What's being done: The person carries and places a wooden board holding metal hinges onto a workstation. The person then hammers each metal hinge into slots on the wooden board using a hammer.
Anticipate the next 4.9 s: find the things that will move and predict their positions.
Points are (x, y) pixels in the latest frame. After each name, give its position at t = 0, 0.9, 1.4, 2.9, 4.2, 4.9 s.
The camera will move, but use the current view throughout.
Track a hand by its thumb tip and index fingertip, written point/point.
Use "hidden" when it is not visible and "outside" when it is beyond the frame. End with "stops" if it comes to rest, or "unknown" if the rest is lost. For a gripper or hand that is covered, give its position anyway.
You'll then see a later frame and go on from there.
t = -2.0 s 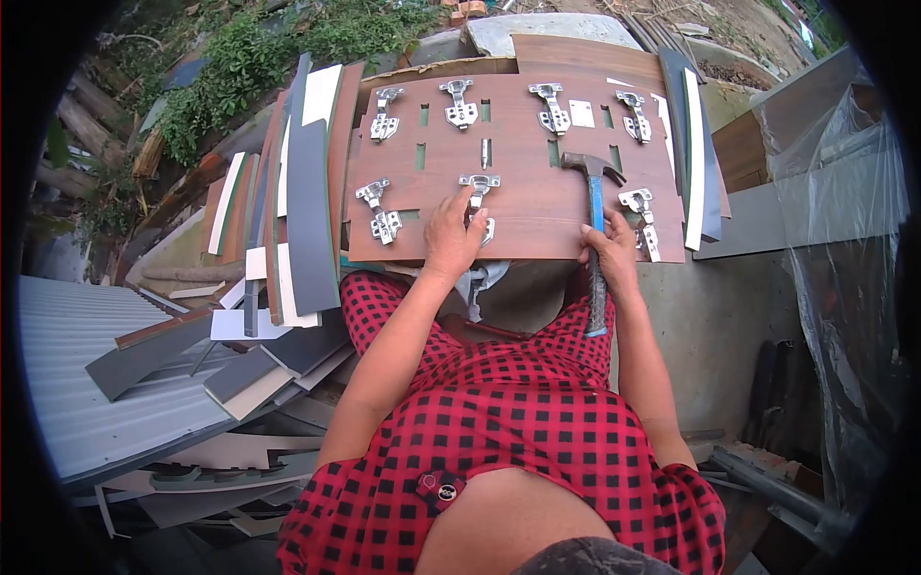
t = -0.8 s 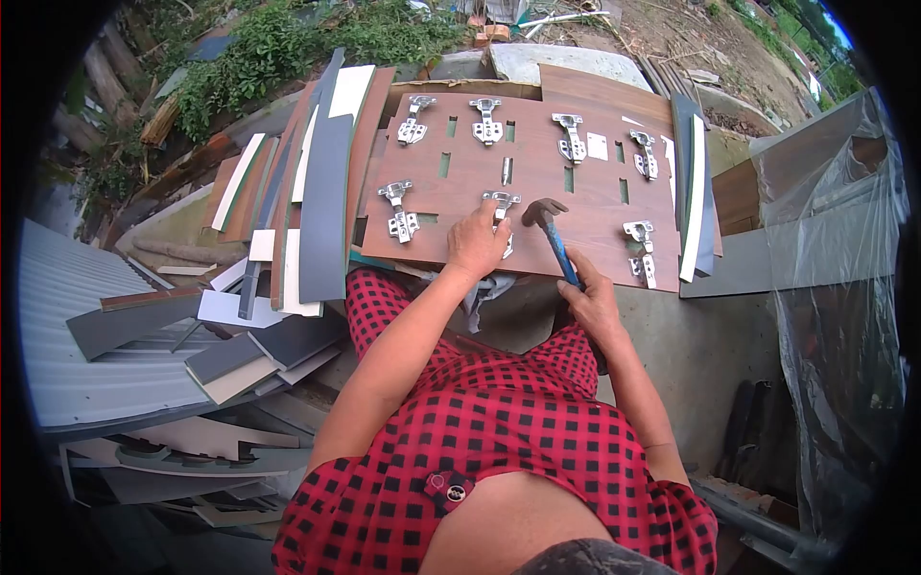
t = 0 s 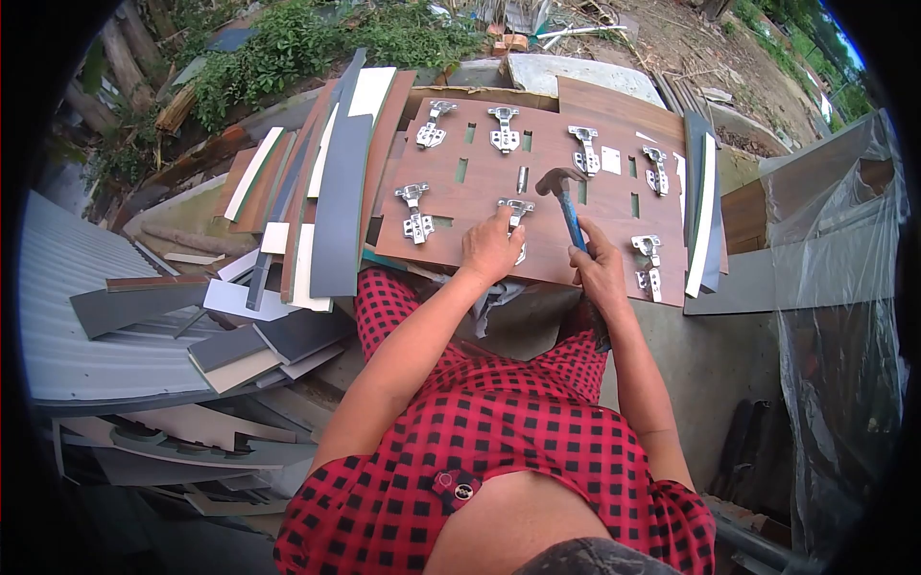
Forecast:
left hand: (521, 230)/(509, 212) (369, 323)/(366, 319) (392, 355)/(381, 324) (389, 349)/(383, 316) (397, 347)/(392, 313) (389, 341)/(383, 311)
right hand: (572, 254)/(575, 221) (565, 235)/(570, 227) (520, 226)/(537, 215) (439, 229)/(446, 216) (422, 233)/(423, 217) (566, 240)/(571, 224)

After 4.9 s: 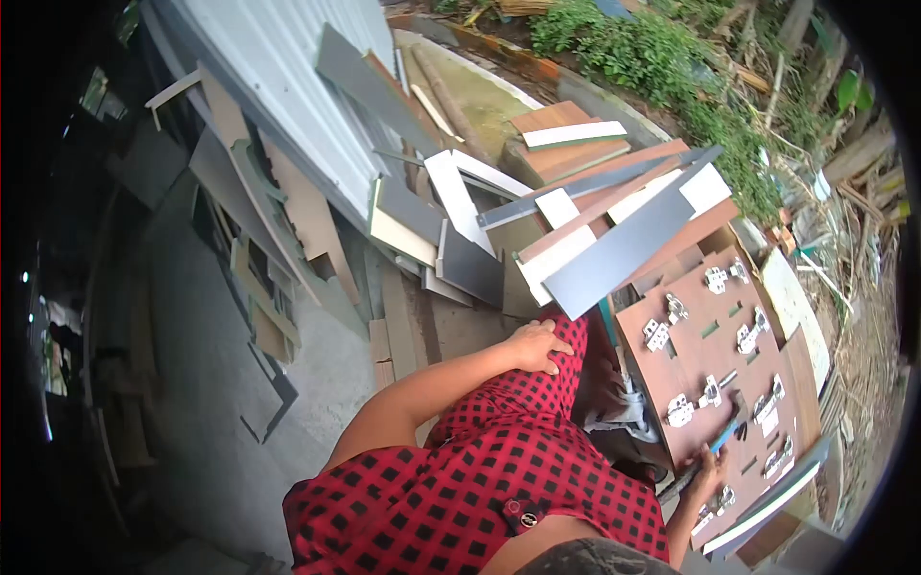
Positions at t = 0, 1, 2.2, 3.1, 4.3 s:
claw hammer with blue and black handle: (719, 440) (718, 453) (695, 468) (719, 417) (706, 416)
left hand: (552, 374)/(571, 351) (691, 412)/(706, 398) (691, 412)/(705, 401) (689, 417)/(707, 398) (682, 426)/(704, 399)
right hand: (707, 446)/(717, 438) (707, 457)/(721, 447) (682, 478)/(699, 466) (710, 427)/(722, 412) (698, 432)/(709, 414)

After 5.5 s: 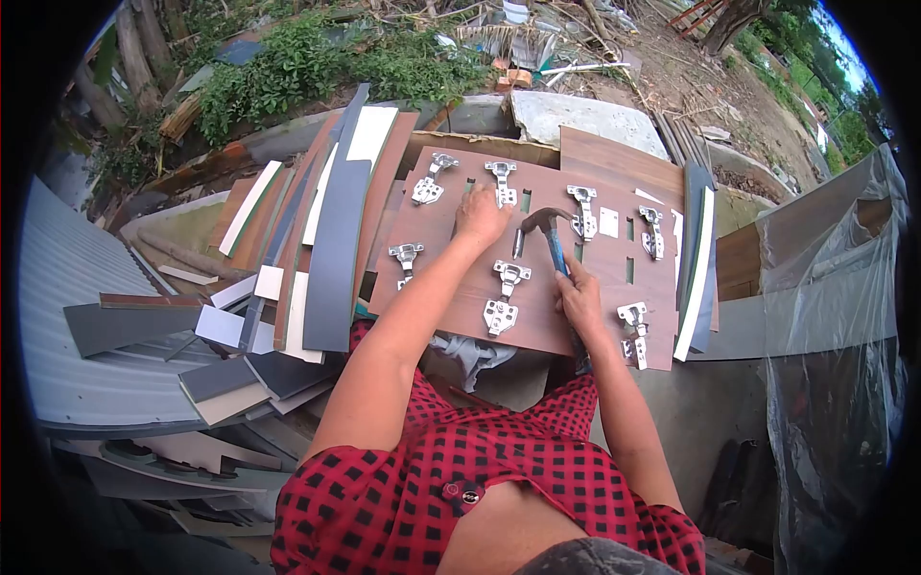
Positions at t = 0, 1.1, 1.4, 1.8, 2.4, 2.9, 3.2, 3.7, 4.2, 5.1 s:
claw hammer with blue and black handle: (558, 260) (565, 212) (561, 207) (559, 214) (528, 195) (524, 185) (545, 181) (540, 175) (569, 206) (526, 209)
right hand: (558, 274)/(560, 254) (560, 225)/(565, 209) (558, 219)/(561, 200) (557, 228)/(561, 210) (531, 205)/(526, 180) (527, 194)/(521, 172) (545, 184)/(544, 162) (539, 184)/(538, 166) (568, 214)/(569, 194) (525, 217)/(524, 190)

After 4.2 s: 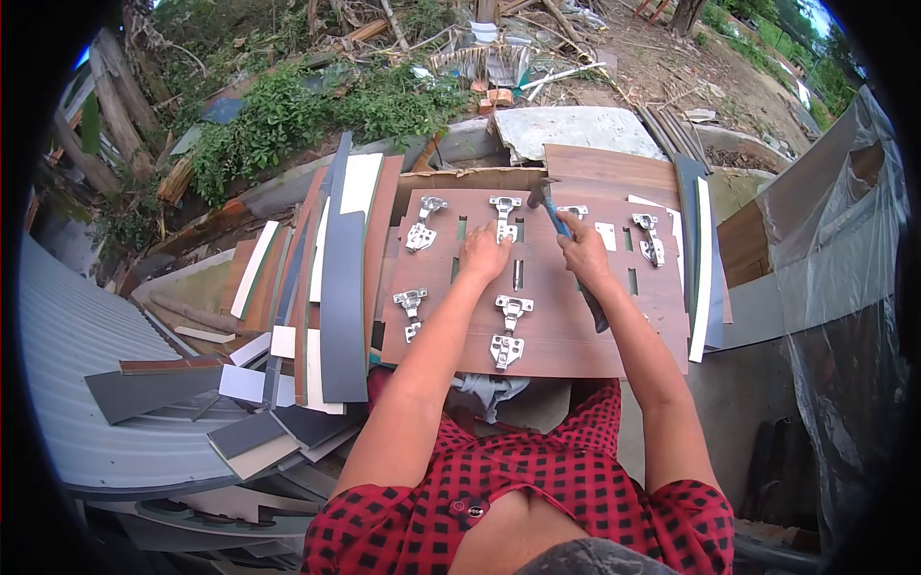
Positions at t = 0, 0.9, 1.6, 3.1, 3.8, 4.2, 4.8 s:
claw hammer with blue and black handle: (561, 229) (517, 242) (508, 237) (557, 282) (556, 247) (555, 243) (515, 234)
left hand: (507, 239)/(493, 222) (483, 286)/(481, 270) (477, 286)/(482, 270) (488, 268)/(486, 234) (489, 270)/(487, 236) (490, 271)/(488, 236) (489, 272)/(495, 231)
right hand: (561, 237)/(559, 217) (517, 250)/(512, 223) (513, 246)/(503, 222) (558, 294)/(554, 269) (553, 258)/(551, 234) (554, 247)/(553, 225) (518, 239)/(510, 217)

